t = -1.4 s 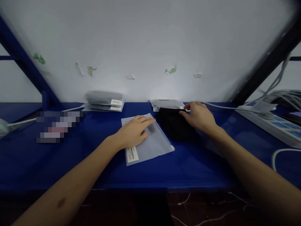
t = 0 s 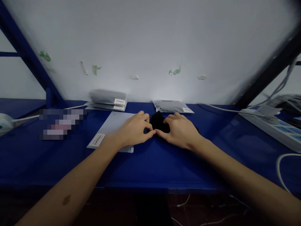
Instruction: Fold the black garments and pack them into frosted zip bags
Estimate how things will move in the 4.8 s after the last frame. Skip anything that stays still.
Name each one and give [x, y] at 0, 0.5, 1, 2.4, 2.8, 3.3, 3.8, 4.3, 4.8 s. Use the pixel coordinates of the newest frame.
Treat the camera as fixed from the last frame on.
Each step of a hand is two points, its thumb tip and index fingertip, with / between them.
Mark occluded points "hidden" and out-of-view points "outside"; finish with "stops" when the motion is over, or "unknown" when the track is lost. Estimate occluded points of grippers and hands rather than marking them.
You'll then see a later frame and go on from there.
black garment: [160, 122] [161, 123] [165, 119] [162, 121] [166, 122] [167, 133] [165, 136] [166, 138] [164, 136]
left hand: [155, 132]/[151, 135] [157, 133]/[157, 132] [144, 121]/[137, 125] [132, 115]/[133, 115] [129, 112]/[135, 114] [143, 121]/[143, 121] [143, 126]/[141, 124] [150, 130]/[149, 127] [143, 120]/[143, 120]
right hand: [157, 130]/[165, 129] [165, 123]/[167, 126] [195, 108]/[194, 112] [195, 111]/[193, 109] [201, 106]/[198, 109] [186, 119]/[189, 121] [182, 121]/[186, 124] [181, 131]/[181, 126] [188, 122]/[185, 121]

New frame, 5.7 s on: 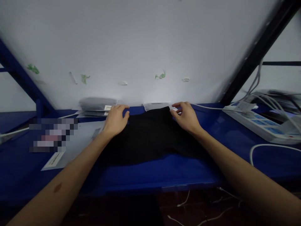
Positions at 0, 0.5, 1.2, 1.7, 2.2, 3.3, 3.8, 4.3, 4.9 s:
black garment: [151, 136] [155, 146] [155, 143] [155, 145] [153, 144] [156, 141] [157, 146] [156, 148] [155, 143]
left hand: [128, 113]/[131, 110] [140, 131]/[140, 125] [138, 130]/[137, 121] [139, 132]/[138, 122] [133, 118]/[132, 119] [132, 117]/[134, 116] [137, 117]/[138, 118] [135, 128]/[134, 128] [135, 126]/[134, 124]
right hand: [170, 110]/[171, 108] [168, 120]/[168, 121] [169, 121]/[167, 119] [171, 117]/[169, 117] [172, 115]/[174, 117] [177, 113]/[175, 114] [177, 113]/[176, 117] [178, 125]/[174, 125] [177, 120]/[173, 121]

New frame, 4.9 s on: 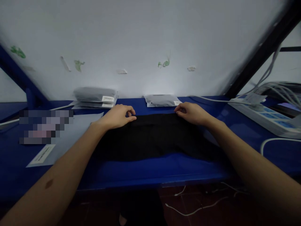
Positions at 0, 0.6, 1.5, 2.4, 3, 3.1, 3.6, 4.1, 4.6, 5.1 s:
black garment: [156, 136] [157, 135] [152, 139] [148, 121] [150, 121] [149, 121] [150, 121] [152, 122] [157, 120] [158, 118]
left hand: [135, 118]/[134, 116] [136, 117]/[136, 113] [105, 155]/[108, 155] [114, 114]/[115, 116] [115, 117]/[114, 119] [114, 117]/[114, 119] [115, 118]/[115, 119] [126, 124]/[120, 117] [156, 133]/[155, 124] [161, 139]/[160, 137]
right hand: [179, 113]/[175, 113] [180, 112]/[177, 111] [212, 150]/[207, 148] [180, 109]/[178, 112] [182, 111]/[183, 111] [182, 110]/[183, 111] [183, 111]/[182, 111] [183, 111]/[182, 112] [183, 109]/[182, 109] [190, 99]/[185, 100]

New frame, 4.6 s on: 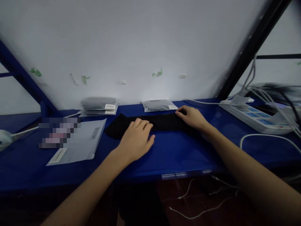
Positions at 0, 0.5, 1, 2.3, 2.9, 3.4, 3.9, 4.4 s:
frosted zip bag with white label: [80, 141] [80, 141] [80, 141] [80, 141] [104, 129] [128, 117] [129, 120] [124, 122]
black garment: [153, 123] [153, 122] [144, 125] [166, 128] [165, 129] [168, 136] [161, 138] [150, 138]
left hand: [153, 134]/[152, 127] [157, 140]/[156, 138] [167, 148]/[164, 149] [156, 136]/[155, 139] [115, 135]/[115, 134] [134, 124]/[135, 124] [137, 127]/[139, 126] [136, 126]/[138, 127]
right hand: [177, 113]/[177, 113] [181, 104]/[178, 104] [144, 101]/[142, 102] [161, 118]/[159, 115] [161, 118]/[160, 120] [159, 122]/[155, 121] [154, 122]/[149, 120] [143, 129]/[141, 129]

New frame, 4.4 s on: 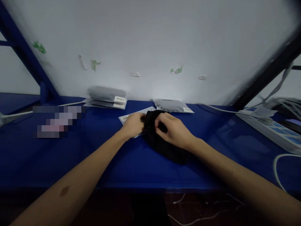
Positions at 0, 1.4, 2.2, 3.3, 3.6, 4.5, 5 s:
frosted zip bag with white label: [138, 118] [151, 118] [153, 113] [149, 115] [154, 117] [153, 114] [154, 114]
black garment: [165, 139] [161, 135] [157, 122] [149, 120] [159, 121] hidden hidden
left hand: [147, 124]/[149, 125] [153, 137]/[149, 140] [145, 129]/[145, 131] [131, 120]/[135, 114] [143, 131]/[149, 121] [151, 123]/[154, 128] [148, 114]/[149, 119]
right hand: [156, 128]/[154, 128] [156, 125]/[152, 129] [152, 129]/[148, 127] [166, 119]/[165, 119] [174, 116]/[172, 116] [155, 127]/[156, 126] [160, 119]/[159, 121]

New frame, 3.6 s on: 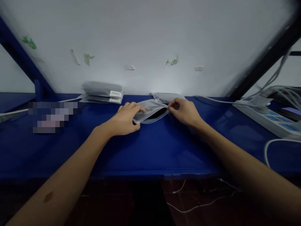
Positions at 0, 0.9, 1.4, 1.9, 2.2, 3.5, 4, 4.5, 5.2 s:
frosted zip bag with white label: [150, 110] [148, 108] [149, 107] [151, 106] [135, 129] [126, 141] [117, 113] [108, 84] [100, 85]
left hand: [139, 125]/[145, 115] [147, 116]/[150, 121] [143, 107]/[144, 112] [147, 103]/[145, 110] [151, 119]/[152, 113] [121, 114]/[120, 117] unknown
right hand: [170, 109]/[168, 109] [150, 119]/[152, 119] [155, 112]/[155, 114] [169, 107]/[169, 107] [159, 114]/[156, 112] [168, 110]/[166, 112] [166, 110]/[164, 112] [166, 110]/[164, 112] [184, 106]/[183, 102]

